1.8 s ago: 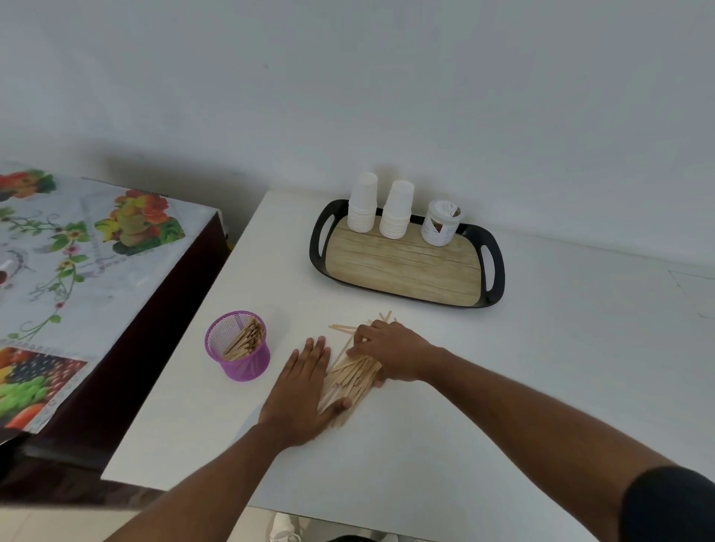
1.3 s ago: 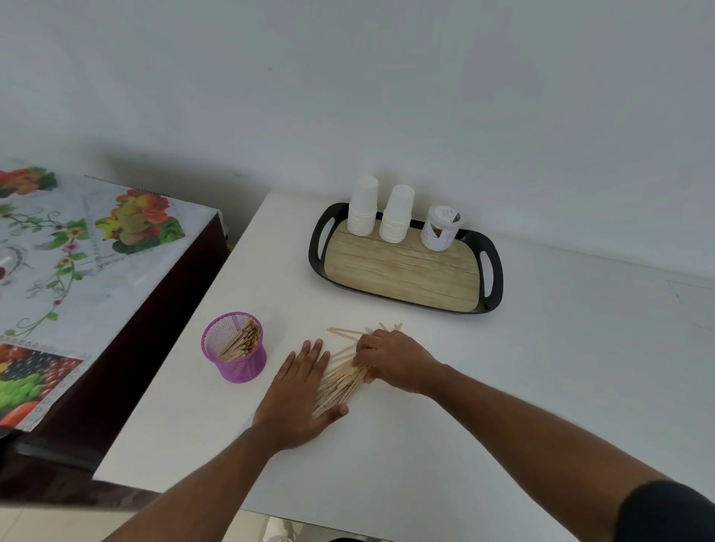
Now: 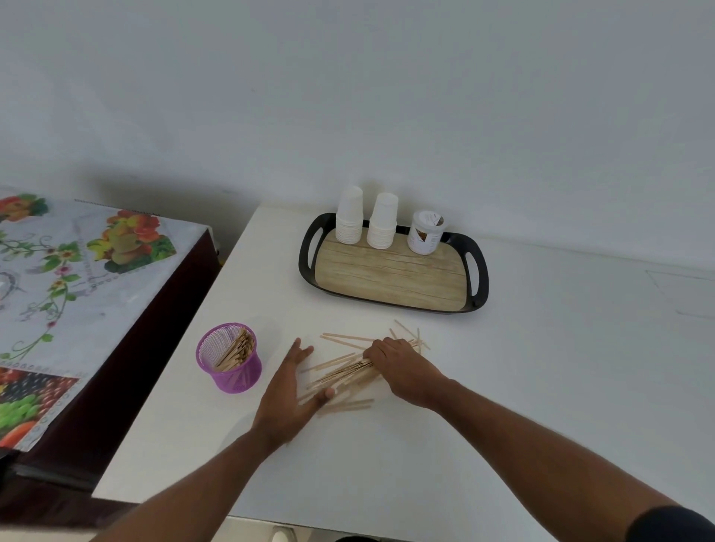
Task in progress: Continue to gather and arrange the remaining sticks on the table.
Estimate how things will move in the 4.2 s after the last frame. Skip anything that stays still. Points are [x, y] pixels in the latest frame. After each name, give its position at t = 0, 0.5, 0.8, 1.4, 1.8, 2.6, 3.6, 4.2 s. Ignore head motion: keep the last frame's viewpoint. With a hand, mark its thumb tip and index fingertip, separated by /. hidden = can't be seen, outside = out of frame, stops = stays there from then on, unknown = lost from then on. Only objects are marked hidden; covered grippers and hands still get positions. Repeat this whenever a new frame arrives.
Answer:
bundle of wooden sticks: [344, 374] [342, 339] [339, 336] [344, 318] [331, 332] [356, 341] [364, 339] [352, 342]
left hand: [334, 387]/[299, 338] [371, 357]/[328, 332] [360, 347]/[355, 340] [358, 347]/[368, 331] [348, 328]/[370, 334] [343, 324]/[359, 331] [338, 294]/[362, 325] [326, 295]/[349, 325]
right hand: [392, 361]/[367, 353] [372, 349]/[363, 338] [361, 350]/[357, 342] [354, 343]/[354, 335] [360, 357]/[352, 336] [365, 348]/[379, 336] [407, 332]/[391, 330] [416, 326]/[427, 324]

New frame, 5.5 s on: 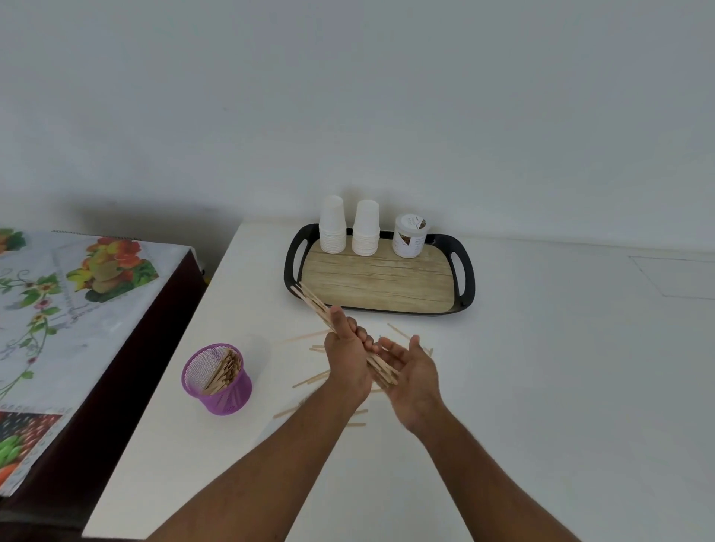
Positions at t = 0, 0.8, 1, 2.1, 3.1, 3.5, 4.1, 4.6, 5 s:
bundle of wooden sticks: [347, 335] [369, 344] [375, 352] [354, 376] [349, 392] [348, 396] [356, 357] [349, 342] [356, 332]
left hand: [340, 304]/[356, 331] [374, 326]/[377, 325] [373, 326]/[391, 333] [355, 339]/[367, 375] [377, 380]/[366, 387] [375, 380]/[364, 383] [371, 311]/[361, 338] [379, 310]/[369, 341] [375, 306]/[369, 337]
right hand: [412, 339]/[376, 348] [375, 319]/[352, 324] [369, 315]/[339, 323] [378, 305]/[358, 318] [355, 329]/[337, 339] [375, 310]/[347, 320] [405, 350]/[356, 358] [384, 338]/[353, 333] [387, 330]/[351, 328]

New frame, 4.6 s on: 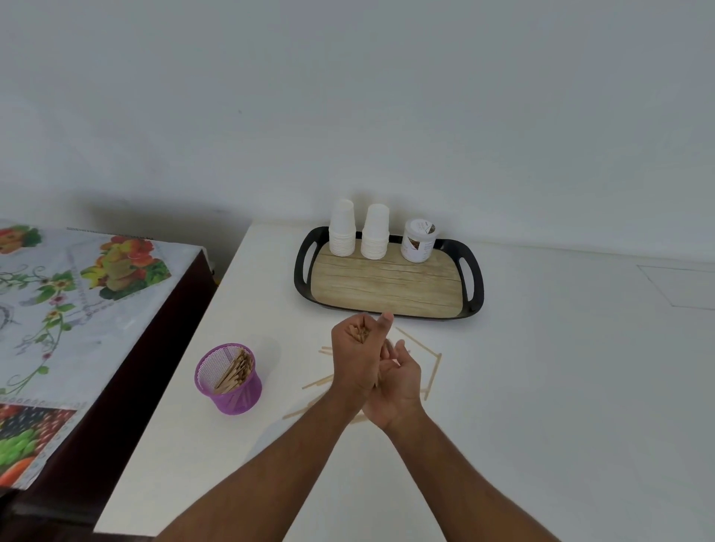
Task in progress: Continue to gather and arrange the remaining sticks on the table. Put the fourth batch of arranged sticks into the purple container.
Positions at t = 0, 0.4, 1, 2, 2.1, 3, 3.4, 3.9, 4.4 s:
bundle of wooden sticks: [362, 344] [368, 335] hidden [339, 354] [338, 352] [223, 357] [219, 380] [214, 374] hidden
left hand: [393, 313]/[382, 344] [389, 310]/[381, 340] [371, 314]/[380, 326] [300, 317]/[311, 335] [299, 316]/[310, 334] [321, 391]/[312, 369] [313, 391]/[308, 381] [315, 393]/[306, 364] [322, 392]/[311, 358]
right hand: [395, 342]/[365, 335] [399, 334]/[363, 330] [386, 329]/[351, 325] [344, 361]/[344, 345] [342, 360]/[344, 344] [245, 351]/[222, 336] [230, 372]/[211, 360] [214, 390]/[211, 342] [290, 340]/[303, 312]

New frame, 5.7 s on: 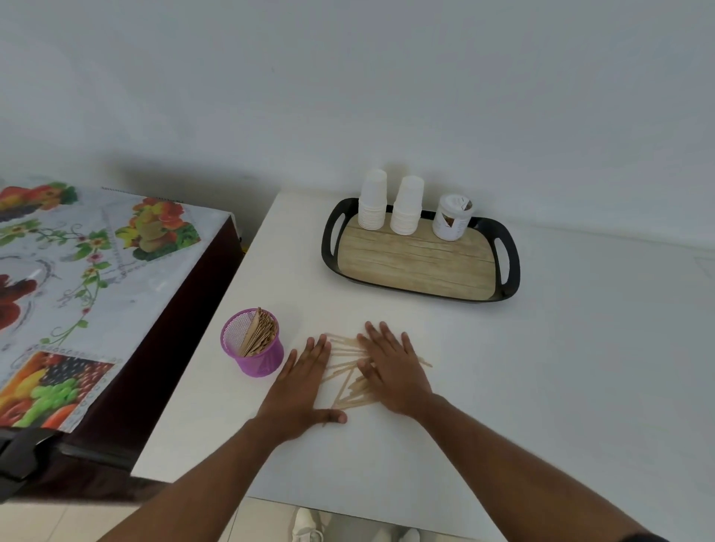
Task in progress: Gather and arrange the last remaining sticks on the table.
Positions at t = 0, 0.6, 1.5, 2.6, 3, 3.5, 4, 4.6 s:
bunch of thin wooden sticks: [352, 371] [370, 371] [363, 369] [364, 379] [358, 379] [359, 378] [361, 374] [361, 372]
left hand: [350, 416]/[326, 340] [359, 399]/[343, 343] [348, 393]/[342, 349] [366, 397]/[350, 349] [361, 397]/[348, 358] [357, 390]/[352, 362] [346, 379]/[347, 377] [345, 374]/[346, 376]
right hand: [362, 359]/[361, 333] [373, 394]/[402, 352] [387, 380]/[380, 371] [365, 415]/[364, 345] [366, 383]/[362, 359] [372, 380]/[372, 370] [379, 370]/[379, 371] [379, 373]/[379, 376]

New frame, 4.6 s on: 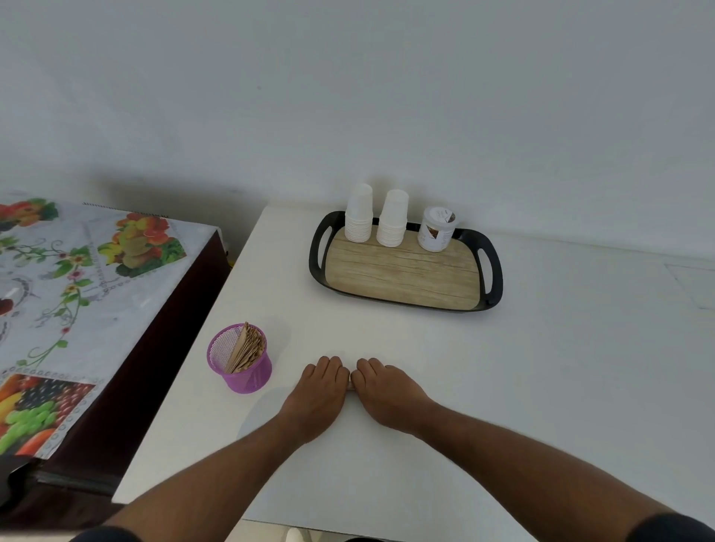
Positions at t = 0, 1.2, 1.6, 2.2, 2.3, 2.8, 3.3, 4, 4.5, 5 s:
bunch of thin wooden sticks: [350, 384] [354, 387] [359, 385] [355, 386] [354, 384] [374, 344] [365, 341] [374, 340] [400, 325] [393, 328]
left hand: [334, 387]/[335, 389] [345, 382]/[351, 378] [330, 401]/[340, 398] [324, 397]/[340, 389] [333, 393]/[343, 382] [359, 362]/[328, 339] [376, 353]/[389, 355] [368, 325]/[382, 327] [414, 327]/[417, 318] [426, 312]/[420, 328]
right hand: [368, 386]/[368, 388] [372, 387]/[372, 386] [376, 384]/[370, 379] [378, 396]/[376, 398] [378, 399]/[375, 398] [379, 364]/[378, 374] [378, 358]/[354, 364] [419, 348]/[387, 352] [404, 330]/[387, 315] [411, 326]/[381, 319]

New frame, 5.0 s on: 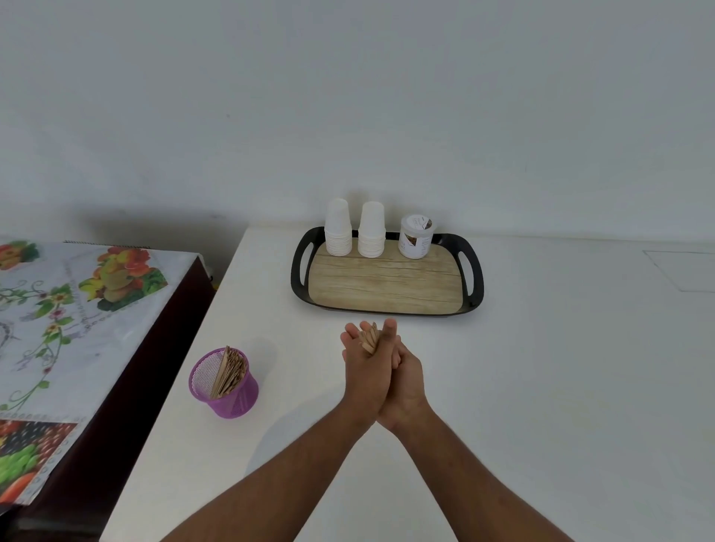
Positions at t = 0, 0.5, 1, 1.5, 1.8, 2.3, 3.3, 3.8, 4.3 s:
bunch of thin wooden sticks: [371, 340] [346, 337] [343, 346] [344, 352] [342, 358] [346, 364] [344, 358] [341, 356] [338, 356]
left hand: [400, 321]/[395, 338] [355, 322]/[364, 319] [348, 327]/[362, 327] [308, 321]/[322, 330] [299, 323]/[311, 336] [311, 342]/[315, 345] [311, 320]/[326, 343] [307, 329]/[320, 342] [320, 322]/[326, 345]
right hand: [390, 336]/[360, 331] [362, 349]/[341, 344] [364, 362]/[357, 355] [370, 365]/[365, 356] [361, 369]/[360, 356] [359, 379]/[364, 364] [378, 335]/[349, 340] [347, 374]/[351, 348] [355, 364]/[356, 352]

